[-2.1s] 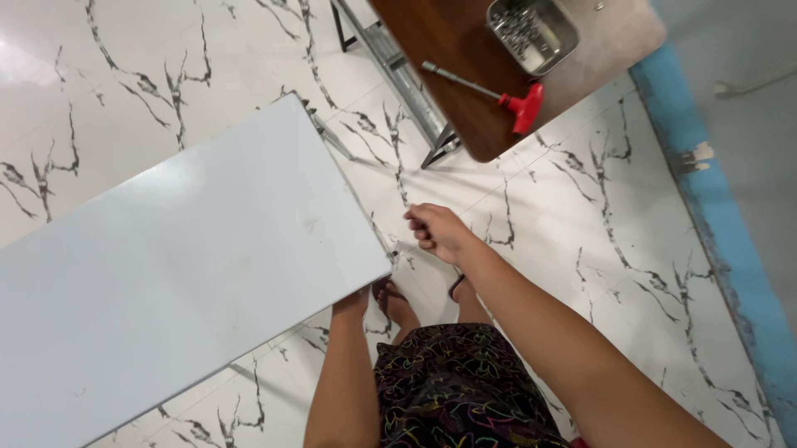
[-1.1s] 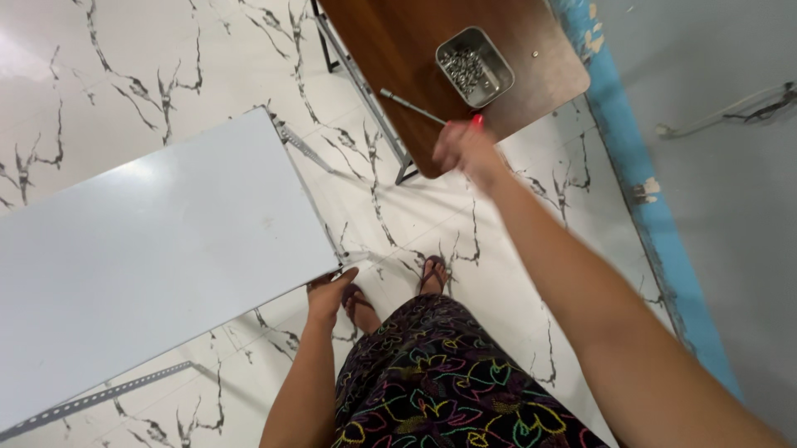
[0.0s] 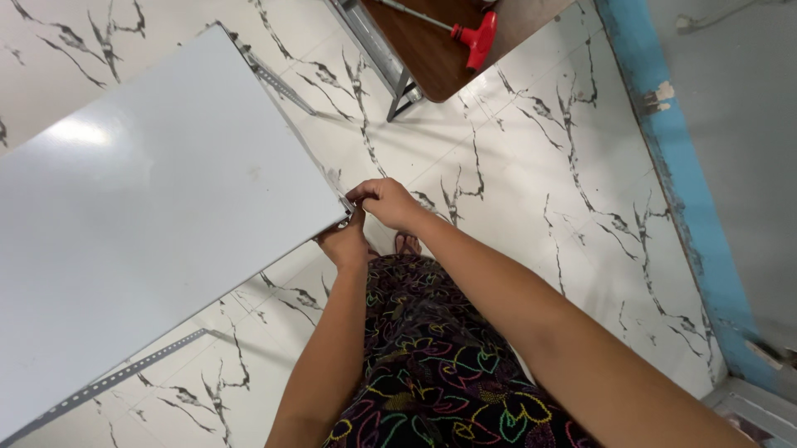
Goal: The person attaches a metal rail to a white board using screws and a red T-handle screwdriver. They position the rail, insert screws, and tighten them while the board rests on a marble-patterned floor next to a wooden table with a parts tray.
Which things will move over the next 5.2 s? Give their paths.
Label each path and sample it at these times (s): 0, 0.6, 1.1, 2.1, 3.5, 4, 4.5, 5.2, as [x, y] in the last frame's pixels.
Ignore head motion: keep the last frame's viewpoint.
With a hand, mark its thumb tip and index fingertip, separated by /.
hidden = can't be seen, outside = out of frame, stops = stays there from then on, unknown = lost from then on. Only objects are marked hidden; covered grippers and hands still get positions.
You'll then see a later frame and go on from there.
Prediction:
left hand: [360, 205]/[348, 209] [363, 207]/[351, 207] [360, 206]/[350, 206] [363, 204]/[354, 209] [357, 214]/[348, 219] [361, 209]/[347, 210] [365, 211]/[345, 209] [343, 224]/[334, 213]
right hand: [368, 203]/[353, 198] [359, 202]/[355, 198] [360, 197]/[353, 196] [361, 205]/[357, 201] outside [350, 182]/[351, 182] [360, 177]/[362, 182] [369, 186]/[364, 186]

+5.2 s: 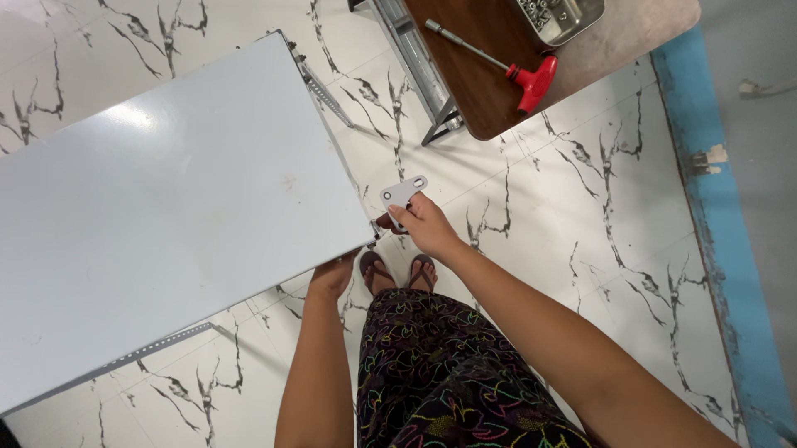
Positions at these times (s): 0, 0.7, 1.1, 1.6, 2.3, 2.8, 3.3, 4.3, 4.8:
white metal shelf board with legs: [172, 217] [166, 213] [166, 213] [166, 213] [166, 213] [166, 213] [153, 193] [146, 210] [128, 255]
metal corner bracket plate: [403, 194] [438, 190] [508, 197] [568, 106] outside outside stops
left hand: [361, 239]/[352, 227] [383, 275]/[377, 277] [465, 184]/[456, 183] [480, 144]/[484, 137] [506, 76]/[509, 52] [290, 169]/[268, 161] [150, 269]/[172, 280] [162, 285]/[178, 278] [177, 315]/[199, 308]
right hand: [392, 206]/[388, 206] [430, 202]/[426, 203] [474, 185]/[463, 190] [487, 140]/[484, 145] [513, 35]/[516, 38] [468, 85]/[468, 73] [393, 181]/[404, 159] [391, 178]/[396, 161] [367, 131]/[368, 120]

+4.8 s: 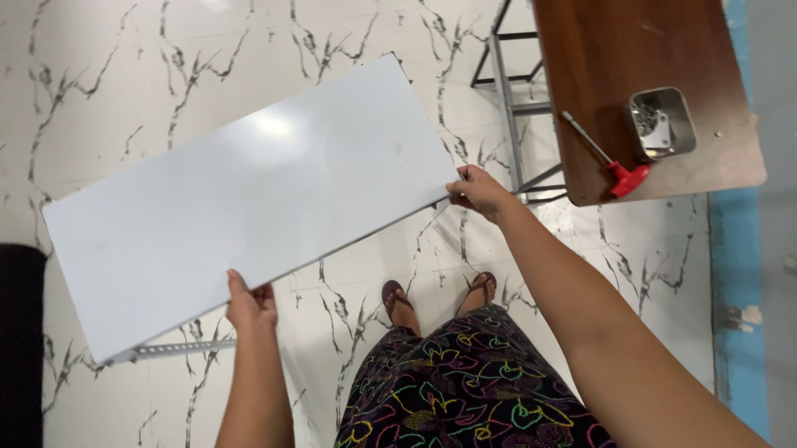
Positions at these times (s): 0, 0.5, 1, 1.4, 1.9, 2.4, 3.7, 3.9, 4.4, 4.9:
white metal shelf board with legs: [249, 205] [255, 225] [254, 222] [263, 223] [272, 267] [285, 285] [294, 244] [294, 238] [294, 235] [296, 231]
red T-handle socket screwdriver: [608, 159] [608, 159] [608, 159] [608, 159] [608, 159] [608, 159] [586, 202] [578, 228] [521, 214] [520, 218]
left hand: [230, 272]/[245, 274] [281, 289]/[298, 294] [321, 294]/[299, 240] [256, 313]/[263, 281] [282, 355]/[280, 322] [347, 315]/[330, 274] [458, 185]/[423, 180] stops
right hand: [449, 187]/[453, 178] [451, 182]/[454, 173] [437, 190]/[442, 195] [440, 179]/[441, 178] [440, 182]/[439, 185] [439, 194]/[441, 190] [584, 231]/[592, 225] [568, 242]/[558, 243] [543, 238]/[535, 249] [541, 239]/[529, 252]

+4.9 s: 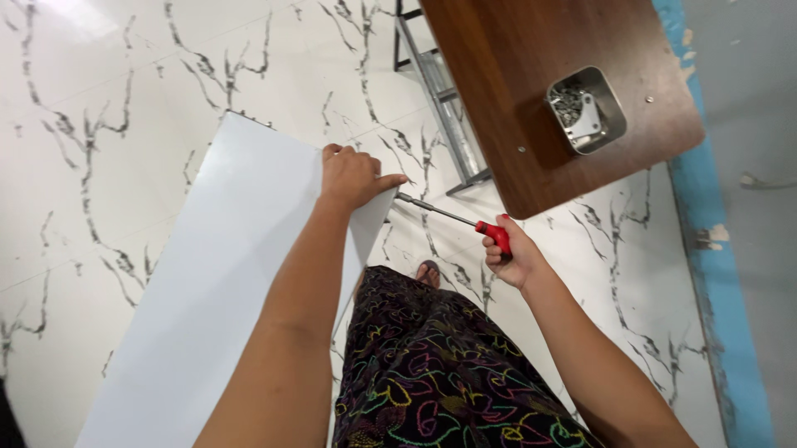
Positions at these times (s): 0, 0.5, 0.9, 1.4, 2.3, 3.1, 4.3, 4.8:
red T-handle socket screwdriver: [466, 221] [466, 223] [467, 228] [484, 218] [470, 226] [473, 222] [466, 228] [486, 220]
left hand: [406, 182]/[371, 183] [406, 181]/[374, 183] [396, 172]/[374, 184] [392, 173]/[373, 184] stops
right hand: [500, 216]/[491, 231] [495, 220]/[481, 239] [492, 222]/[488, 245] [507, 236]/[516, 229] [504, 214]/[493, 235] [498, 244]/[495, 219] [504, 224]/[491, 254] [510, 240]/[514, 228]

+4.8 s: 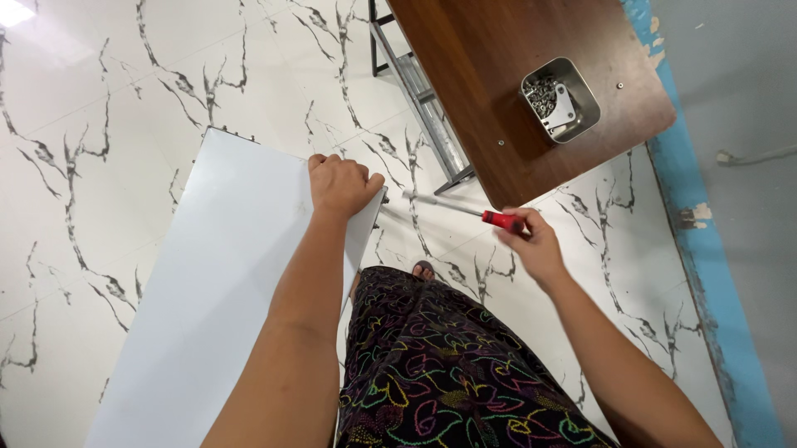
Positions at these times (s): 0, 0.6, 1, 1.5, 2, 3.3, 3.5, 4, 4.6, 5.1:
red T-handle socket screwdriver: [473, 212] [462, 224] [455, 222] [489, 219] [462, 223] [463, 221] [460, 221] [455, 224] [470, 234] [455, 225]
right hand: [500, 230]/[503, 218] [504, 220]/[490, 241] [493, 220]/[479, 237] [519, 229]/[510, 231] [504, 218]/[489, 236] [506, 219]/[490, 237] [504, 218]/[489, 236] [494, 217]/[482, 246] [505, 238]/[497, 242] [495, 222]/[483, 241]

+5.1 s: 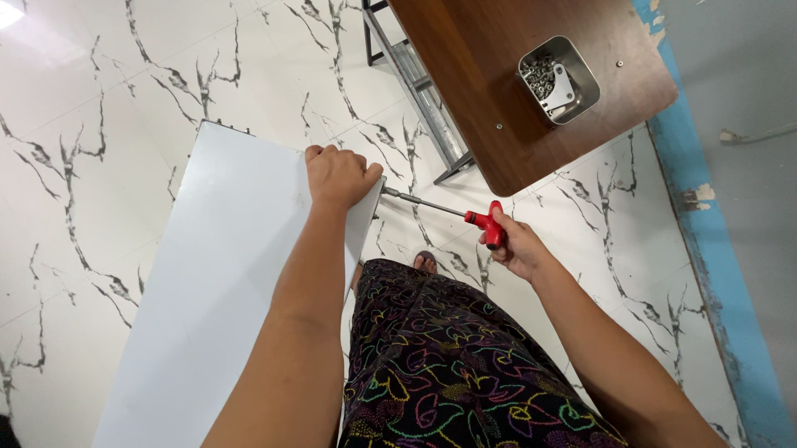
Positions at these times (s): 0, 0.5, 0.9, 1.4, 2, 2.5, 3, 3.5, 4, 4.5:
right hand: [497, 208]/[485, 227] [495, 230]/[496, 215] [505, 217]/[492, 232] [502, 212]/[489, 229] [498, 204]/[482, 228] [492, 230]/[494, 215] [496, 213]/[484, 233] [488, 207]/[475, 229] [470, 226]/[471, 228] [496, 231]/[499, 225]

